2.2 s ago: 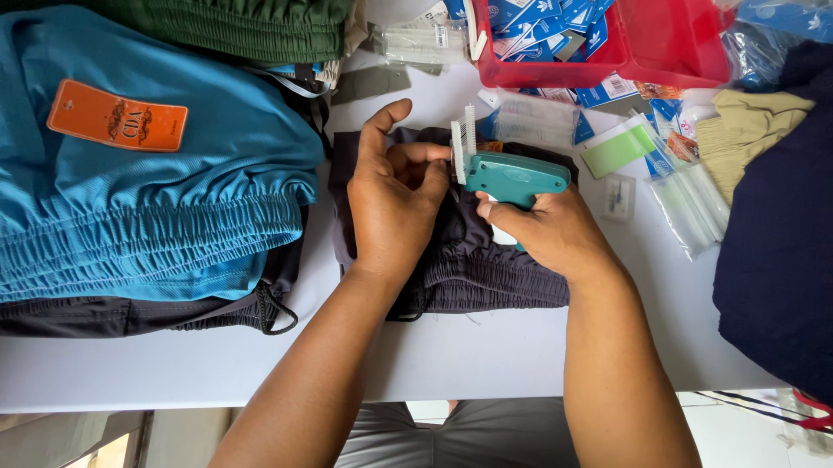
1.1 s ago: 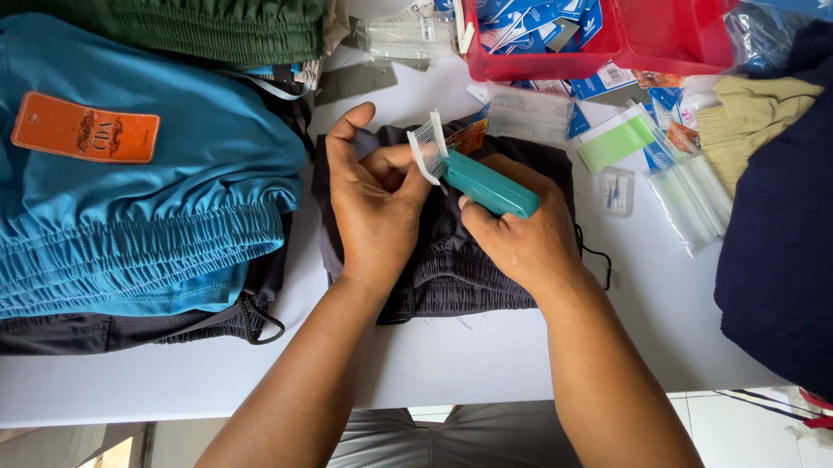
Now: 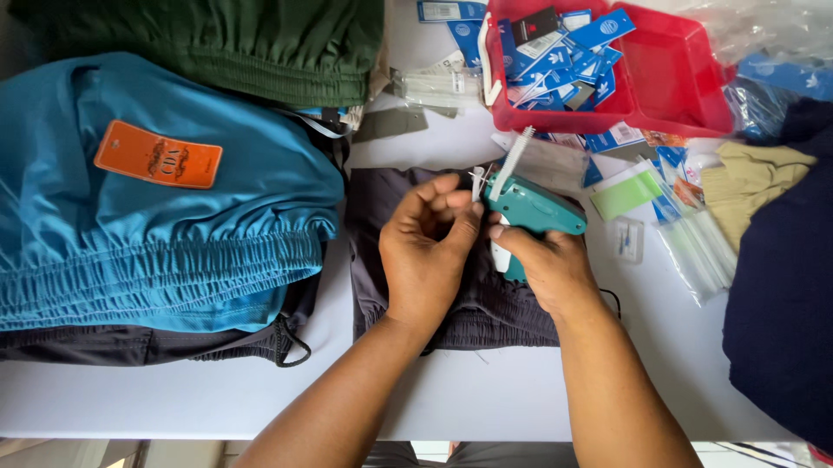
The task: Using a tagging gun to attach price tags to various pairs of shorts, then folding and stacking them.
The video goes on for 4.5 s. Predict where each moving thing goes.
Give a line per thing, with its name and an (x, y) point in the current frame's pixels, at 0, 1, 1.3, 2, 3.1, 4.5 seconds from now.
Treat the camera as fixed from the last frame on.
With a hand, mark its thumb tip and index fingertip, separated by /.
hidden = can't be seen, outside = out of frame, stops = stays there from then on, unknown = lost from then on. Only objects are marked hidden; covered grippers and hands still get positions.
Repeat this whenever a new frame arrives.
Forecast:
teal tagging gun: (531, 212) (523, 214) (519, 217) (520, 216) (636, 205) (645, 215)
left hand: (481, 214)/(459, 190) (467, 214)/(469, 192) (471, 222)/(471, 179) (471, 233)/(483, 179) (449, 219)/(469, 206) (418, 301)/(405, 293)
right hand: (492, 234)/(493, 215) (487, 238)/(488, 233) (487, 236)/(485, 232) (496, 238)/(490, 246) (611, 211)/(598, 214) (550, 284)/(571, 275)

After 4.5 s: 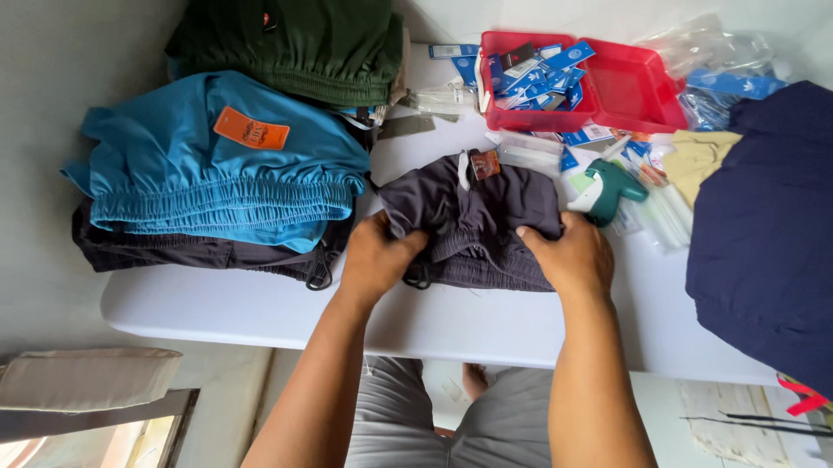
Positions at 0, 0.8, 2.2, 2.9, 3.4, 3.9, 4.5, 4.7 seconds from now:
dark grey shorts: (471, 224) (382, 189) (195, 118) (204, 71) (263, 99) (209, 92) (227, 135) (218, 130)
orange and red picture tag: (484, 164) (418, 113) (271, 70) (295, 53) (290, 66) (246, 74) (250, 110) (239, 102)
left hand: (423, 240)/(414, 239) (324, 196)/(308, 163) (194, 206)/(111, 191) (205, 173)/(112, 163) (247, 65)/(228, 39) (169, 44)/outside (228, 89)/(220, 81) (211, 77)/(204, 70)
right hand: (530, 236)/(550, 234) (463, 197)/(480, 167) (279, 256)/(241, 179) (301, 211)/(267, 136) (307, 225)/(269, 152) (236, 114)/(257, 55) (218, 114)/(245, 79) (215, 117)/(233, 67)

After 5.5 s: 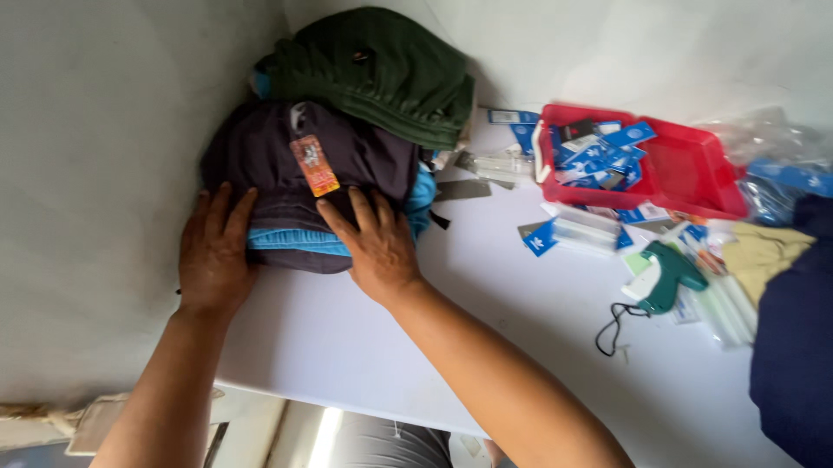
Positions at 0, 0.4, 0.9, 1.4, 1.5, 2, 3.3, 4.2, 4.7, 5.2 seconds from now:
dark grey shorts: (312, 169) (347, 190) (367, 208) stops
navy purple shorts with red drawstring: (797, 331) (797, 331) (797, 331) (797, 331) (797, 331) outside (497, 300) (491, 288) (512, 308) (535, 299)
left hand: (249, 268)/(253, 198) (283, 303)/(260, 230) (545, 339)/(558, 312) (640, 349)/(646, 344) (635, 343)/(641, 342) (604, 297)/(618, 297) (453, 240)/(429, 237) (451, 338)/(473, 315) (469, 254)/(486, 237) (447, 222)/(469, 196)
right hand: (355, 253)/(320, 212) (384, 308)/(395, 241) (558, 328)/(548, 299) (768, 365)/(727, 359) (814, 395)/(743, 377) outside/(796, 390) (524, 364)/(521, 315) (559, 345)/(553, 324) (615, 324)/(630, 284) (699, 302)/(708, 288)

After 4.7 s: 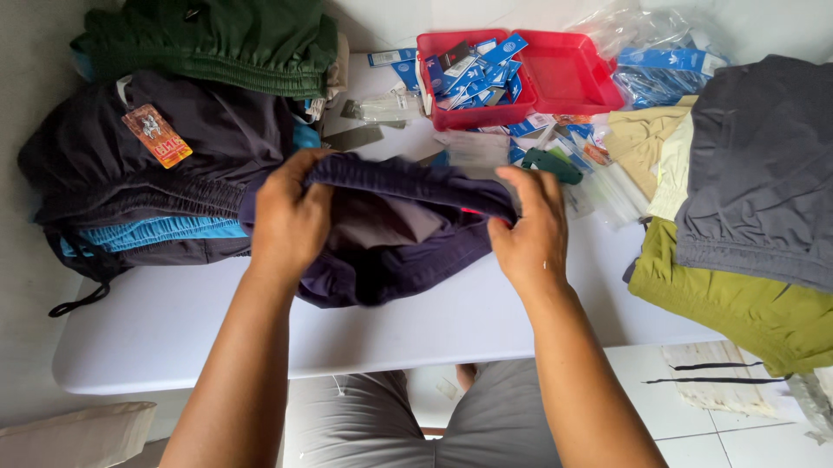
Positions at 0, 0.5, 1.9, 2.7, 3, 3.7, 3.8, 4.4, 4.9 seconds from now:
navy purple shorts with red drawstring: (384, 227) (400, 213) (415, 112) (431, 238) (433, 240) (423, 200) (419, 198) (417, 197) (436, 235)
left hand: (333, 186)/(348, 166) (296, 157)/(316, 126) (245, 78)/(242, 66) (344, 359)/(388, 304) (357, 331)/(374, 314) (358, 252)/(308, 190) (341, 243)/(302, 190) (312, 207)/(298, 170) (336, 171)/(313, 121)
right hand: (502, 224)/(502, 180) (566, 181)/(569, 165) (588, 86)/(595, 52) (554, 283)/(509, 250) (562, 313)/(511, 285) (494, 248)/(526, 217) (489, 259)/(520, 212) (560, 180)/(556, 167) (571, 145)/(565, 137)

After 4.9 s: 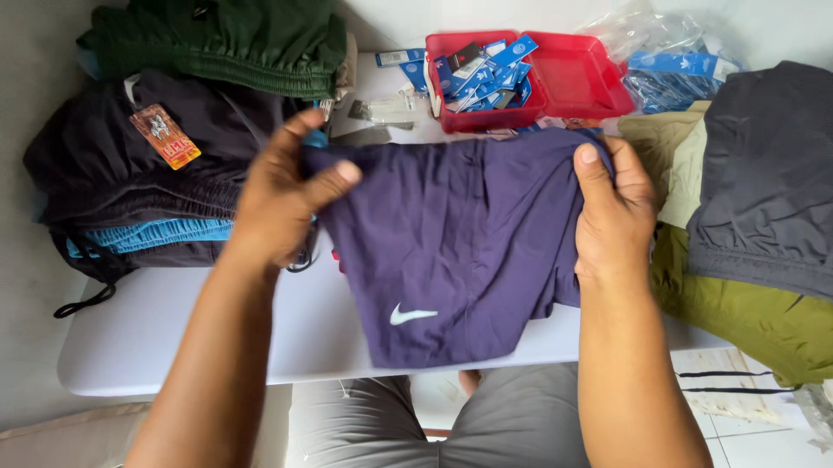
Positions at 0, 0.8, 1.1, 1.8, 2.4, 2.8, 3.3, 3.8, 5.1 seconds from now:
navy purple shorts with red drawstring: (449, 241) (379, 270) (381, 263) (446, 176) (435, 216) stops
left hand: (349, 174)/(325, 122) (429, 238)/(437, 213) (419, 251)/(435, 233) (414, 204)/(378, 172) (391, 253)/(350, 199) (357, 260)/(376, 246) (377, 256)/(395, 237) (418, 215)/(408, 215) (409, 228)/(421, 210)
right hand: (591, 152)/(584, 142) (458, 217)/(469, 146) (458, 223)/(456, 207) (528, 147)/(502, 139) (525, 215)/(540, 208) (531, 203)/(547, 186) (480, 241)/(480, 212) (444, 258)/(451, 222) (571, 176)/(578, 170)

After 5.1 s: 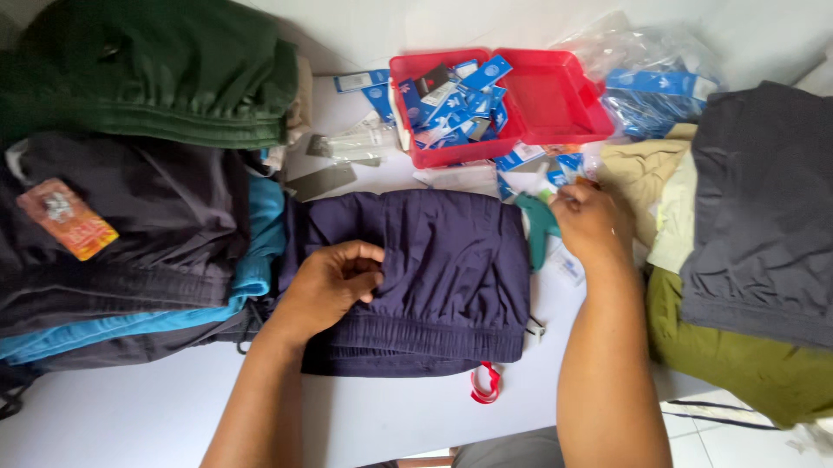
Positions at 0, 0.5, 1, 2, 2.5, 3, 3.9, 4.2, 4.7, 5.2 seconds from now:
blue barcode tag: hidden hidden hidden hidden hidden (504, 185) (404, 281) (387, 317) (400, 299) (440, 280)
left hand: (381, 289)/(393, 267) (381, 293)/(393, 268) (380, 291)/(393, 267) (382, 291)/(395, 267) (384, 292)/(395, 272) (383, 290)/(395, 271) (383, 279)/(390, 268) (378, 268)/(387, 269) (390, 275)/(393, 263) (377, 265)/(388, 255)
right hand: (552, 212)/(559, 203) (560, 203)/(563, 196) (570, 207)/(556, 200) (513, 217)/(507, 208) (502, 204)/(514, 194) (502, 203)/(514, 197) (443, 265)/(418, 239) (401, 288)/(394, 280) (409, 286)/(395, 255) (419, 258)/(404, 235)

